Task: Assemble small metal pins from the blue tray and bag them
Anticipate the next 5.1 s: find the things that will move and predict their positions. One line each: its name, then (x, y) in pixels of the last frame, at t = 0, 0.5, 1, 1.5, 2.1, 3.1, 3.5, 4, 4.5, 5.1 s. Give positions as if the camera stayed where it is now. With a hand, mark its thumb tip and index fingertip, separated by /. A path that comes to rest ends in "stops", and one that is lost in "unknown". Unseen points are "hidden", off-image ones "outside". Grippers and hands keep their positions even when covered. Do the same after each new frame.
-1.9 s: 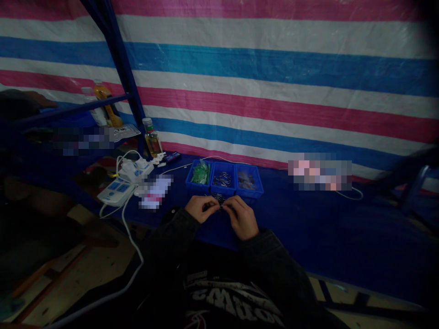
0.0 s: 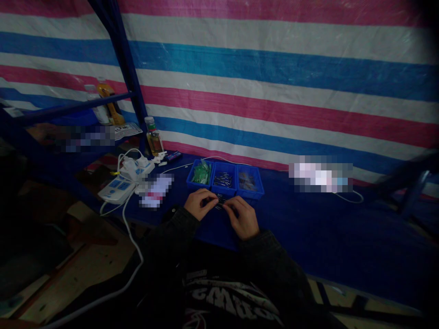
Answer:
left hand: (218, 201)/(218, 201) (219, 207)/(220, 209) stops

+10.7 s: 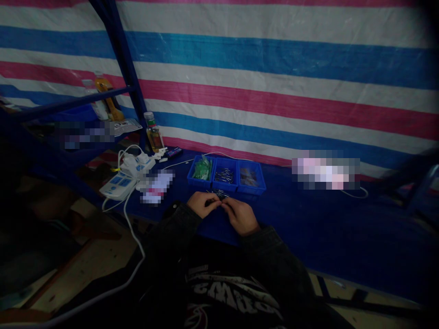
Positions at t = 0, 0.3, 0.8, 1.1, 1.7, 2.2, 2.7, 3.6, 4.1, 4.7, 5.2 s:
left hand: (221, 203)/(220, 206) (221, 203)/(220, 207) (221, 203)/(220, 206) (220, 203)/(220, 206) (221, 203)/(220, 206) (221, 204)/(220, 207) (222, 203)/(220, 206) (215, 193)/(214, 196) (216, 195)/(216, 197) (220, 199)/(219, 200) (221, 201)/(221, 204)
right hand: (223, 205)/(221, 208) (223, 206)/(221, 207) (222, 206)/(220, 207) (222, 206)/(220, 208) (222, 206)/(220, 208) (222, 206)/(220, 208) (225, 203)/(223, 204) (224, 198)/(224, 199) (222, 205)/(221, 206) (229, 199)/(226, 200) (224, 202)/(221, 201)

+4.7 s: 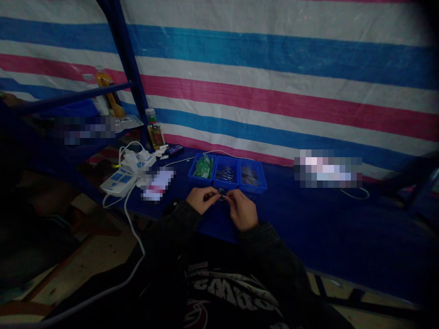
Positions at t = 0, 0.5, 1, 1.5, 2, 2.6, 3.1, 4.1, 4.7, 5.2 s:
small metal pin: (223, 196) (222, 198) (224, 198) (224, 196) (222, 199) (232, 189) (238, 180) hidden hidden hidden
left hand: (220, 197)/(219, 198) (221, 199)/(221, 202) (221, 199)/(221, 202) (220, 197)/(220, 200) (221, 201)/(221, 203) (214, 193)/(213, 195) (215, 204)/(211, 200) stops
right hand: (229, 197)/(226, 198) (225, 200)/(222, 200) (229, 197)/(225, 201) (231, 197)/(227, 198) (225, 200)/(222, 202) (236, 189)/(232, 190) (239, 182)/(236, 181) (224, 201)/(220, 202) (222, 203)/(219, 206) (223, 203)/(218, 198)

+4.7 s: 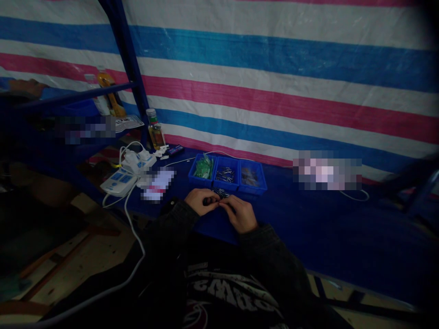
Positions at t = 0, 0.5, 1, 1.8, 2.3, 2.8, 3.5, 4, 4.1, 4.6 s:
small metal pin: (219, 203) (220, 200) (220, 199) (222, 197) (238, 178) hidden hidden hidden hidden hidden
left hand: (218, 204)/(220, 202) (217, 203)/(220, 202) (219, 201)/(220, 200) (218, 198)/(218, 199) (216, 198)/(212, 197) (215, 200)/(212, 199) (216, 202)/(214, 201) stops
right hand: (222, 204)/(219, 206) (223, 203)/(218, 199) (224, 202)/(221, 204) (228, 199)/(224, 200) (239, 179)/(239, 178) (223, 202)/(221, 197) (223, 202)/(222, 200) (223, 202)/(222, 202) (223, 202)/(221, 201) (224, 199)/(220, 198)

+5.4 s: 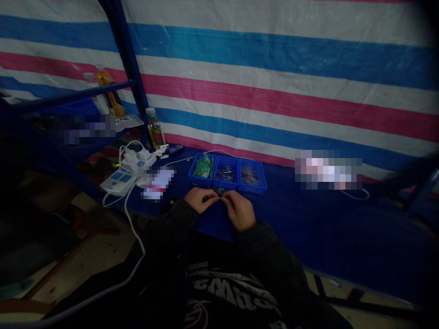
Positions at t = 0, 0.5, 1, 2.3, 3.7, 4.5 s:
small metal pin: (220, 198) (222, 197) (220, 199) (223, 197) (233, 187) hidden
right hand: (224, 198)/(222, 200) (226, 195)/(226, 201) (224, 199)/(222, 200) (228, 196)/(226, 198) (236, 188)/(234, 190) (229, 194)/(226, 193)

